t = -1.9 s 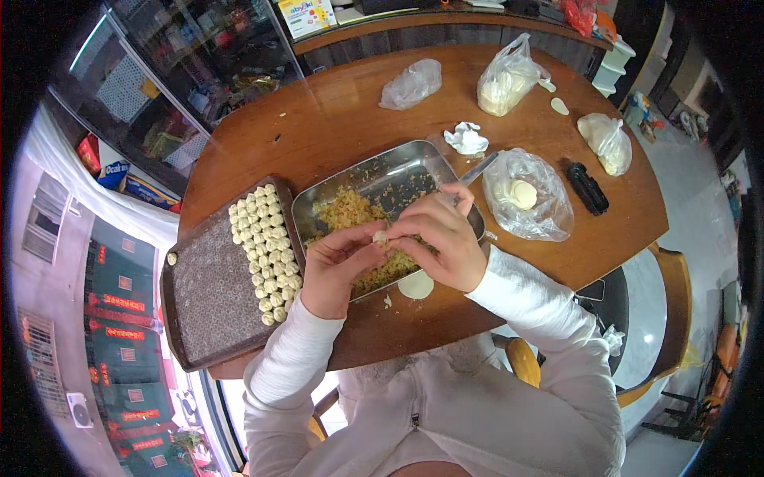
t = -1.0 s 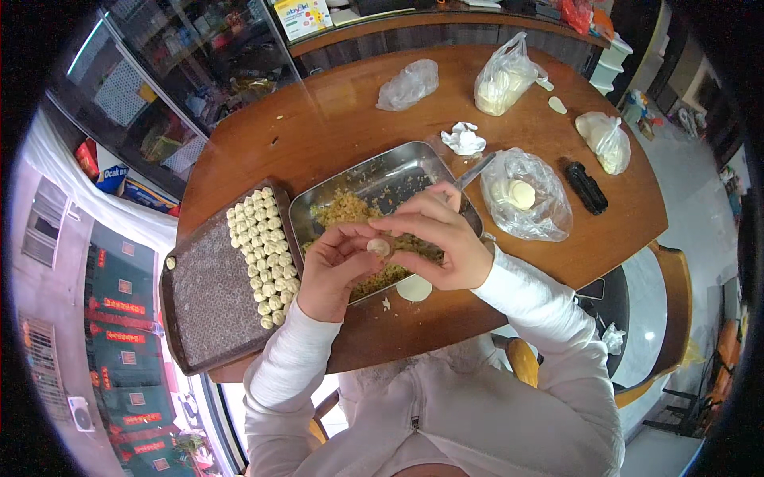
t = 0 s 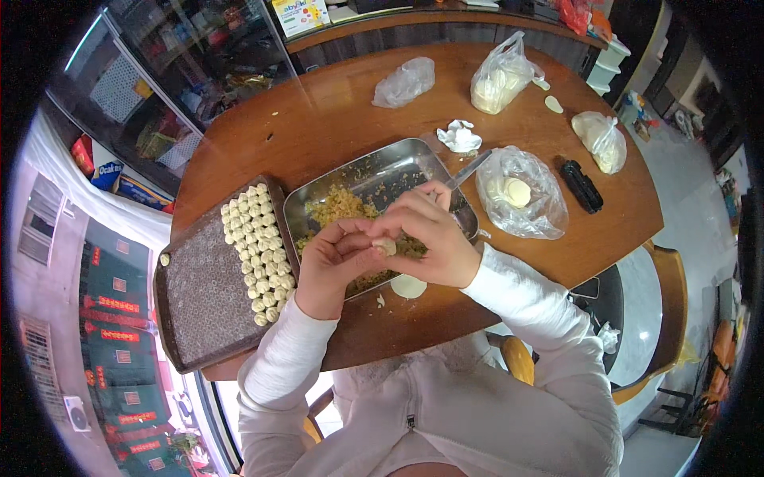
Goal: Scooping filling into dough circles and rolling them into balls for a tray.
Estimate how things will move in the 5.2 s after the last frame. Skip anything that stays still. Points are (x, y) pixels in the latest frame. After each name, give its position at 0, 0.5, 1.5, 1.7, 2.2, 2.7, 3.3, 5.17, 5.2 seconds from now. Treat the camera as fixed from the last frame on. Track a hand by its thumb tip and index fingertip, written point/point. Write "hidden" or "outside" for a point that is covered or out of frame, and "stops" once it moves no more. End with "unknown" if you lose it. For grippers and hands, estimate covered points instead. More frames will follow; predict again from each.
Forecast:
left hand: (378, 251)/(374, 226) (377, 250)/(372, 229) (380, 255)/(371, 224) (380, 256)/(372, 228) (379, 256)/(371, 233) (380, 260)/(362, 241) (374, 255)/(368, 233) (379, 259)/(372, 227) (380, 260)/(372, 228)
right hand: (385, 258)/(375, 234) (385, 251)/(374, 228) (383, 255)/(371, 235) (385, 255)/(374, 238) (391, 256)/(374, 237) (398, 246)/(391, 238) (401, 243)/(398, 238) (400, 259)/(378, 232) (400, 262)/(376, 235)

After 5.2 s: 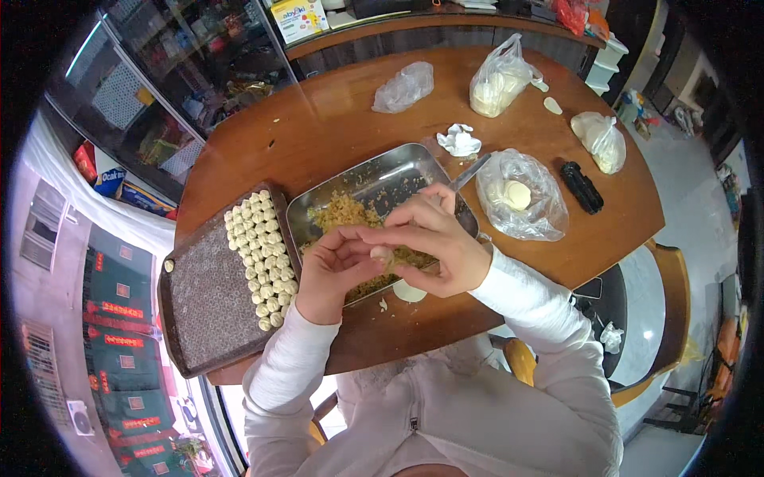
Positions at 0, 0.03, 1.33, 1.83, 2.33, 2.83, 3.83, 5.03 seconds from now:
small filled dough ball: (381, 254) (382, 256) (385, 258) (381, 255) (382, 256) (381, 255) (375, 252) (192, 269)
metal table knife: (457, 182) (457, 183) (454, 185) (454, 184) (456, 184) (456, 184) (453, 185) (420, 218)
left hand: (381, 264)/(373, 233) (381, 265)/(373, 234) (385, 266)/(373, 229) (379, 257)/(369, 226) (381, 260)/(368, 228) (381, 259)/(367, 228) (380, 259)/(363, 225) (216, 249)/(211, 243)
right hand: (401, 263)/(378, 238) (401, 266)/(377, 241) (388, 267)/(375, 253) (389, 267)/(377, 250) (391, 269)/(382, 248) (391, 263)/(380, 246) (392, 262)/(376, 240) (437, 188)/(426, 180)

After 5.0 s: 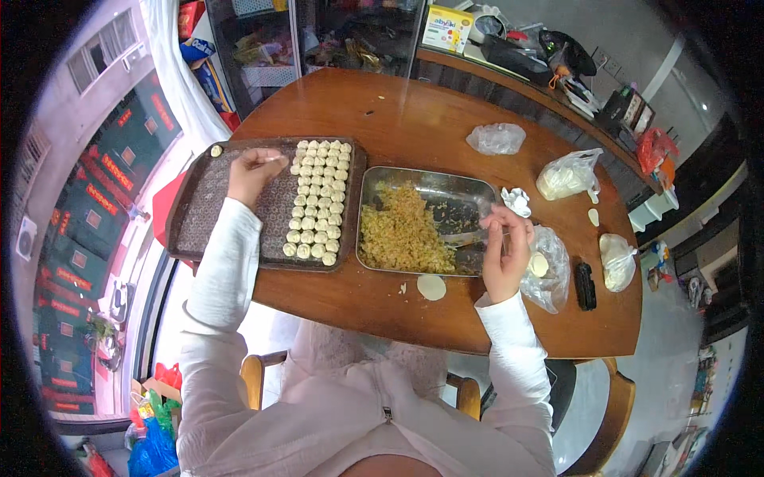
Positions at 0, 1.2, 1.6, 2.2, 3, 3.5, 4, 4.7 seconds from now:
small filled dough ball: (275, 160) (294, 179) stops
round dough wrapper: (431, 286) (431, 286) (429, 286) (430, 292) (439, 232) (427, 208) (398, 192) (398, 192)
metal table knife: (475, 236) (483, 235) (489, 233) (525, 225) (508, 227) (512, 225) (494, 233) (498, 219)
left hand: (281, 162)/(279, 155) (290, 184)/(285, 170) (282, 178)/(280, 162) (410, 197)/(422, 199) (432, 225)/(434, 221) (427, 218)/(431, 210) (397, 189)/(404, 187) (391, 185)/(401, 186)
right hand: (500, 222)/(495, 213) (436, 282)/(443, 277) (442, 302)/(448, 294) (453, 286)/(449, 283) (456, 232)/(459, 226) (444, 209)/(446, 205) (524, 212)/(534, 212) (533, 198)/(519, 203)

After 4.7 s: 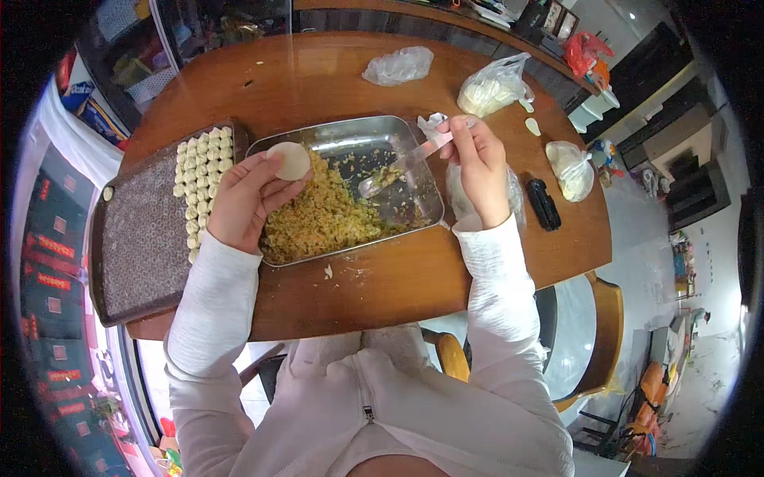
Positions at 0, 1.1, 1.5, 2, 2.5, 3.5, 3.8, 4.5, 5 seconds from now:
round dough wrapper: (288, 161) (293, 160) (308, 169) (309, 164) (302, 163) (303, 165) (303, 162) (336, 184) (327, 185)
metal table knife: (418, 155) (409, 155) (414, 141) (391, 176) (373, 174) (431, 165) (417, 174) (400, 207) (439, 167)
left hand: (273, 158)/(287, 154) (280, 163)/(293, 152) (297, 181)/(311, 167) (288, 175)/(302, 165) (281, 166)/(297, 160) (284, 170)/(300, 159) (285, 164)/(299, 157) (318, 176)/(334, 173) (312, 187)/(328, 178)
right hand: (456, 119)/(440, 129) (465, 122)/(448, 130) (481, 133)/(461, 131) (457, 202)/(448, 188) (438, 218)/(435, 201) (498, 131)/(479, 134) (484, 128)/(463, 145) (365, 196)/(368, 186) (354, 203)/(342, 185)

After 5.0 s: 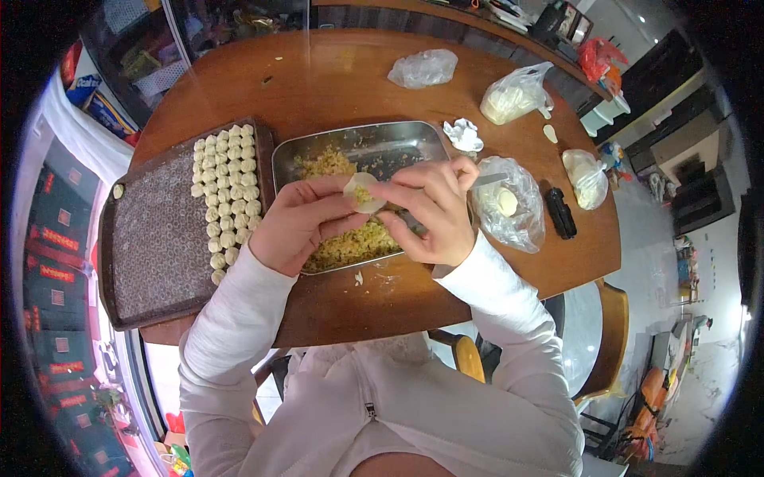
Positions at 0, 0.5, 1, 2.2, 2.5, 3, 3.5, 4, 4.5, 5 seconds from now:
round dough wrapper: (365, 193) (370, 197) (369, 200) (365, 204) (367, 205) (365, 202) (372, 208) stops
left hand: (349, 195)/(363, 185) (358, 199)/(371, 187) (361, 201)/(370, 191) (367, 208)/(370, 191) (364, 209)/(366, 193) (363, 205)/(362, 190) (362, 206)/(365, 197) (361, 199)/(361, 191) stops
right hand: (391, 212)/(382, 195) (401, 204)/(398, 191) (391, 203)/(396, 199) stops

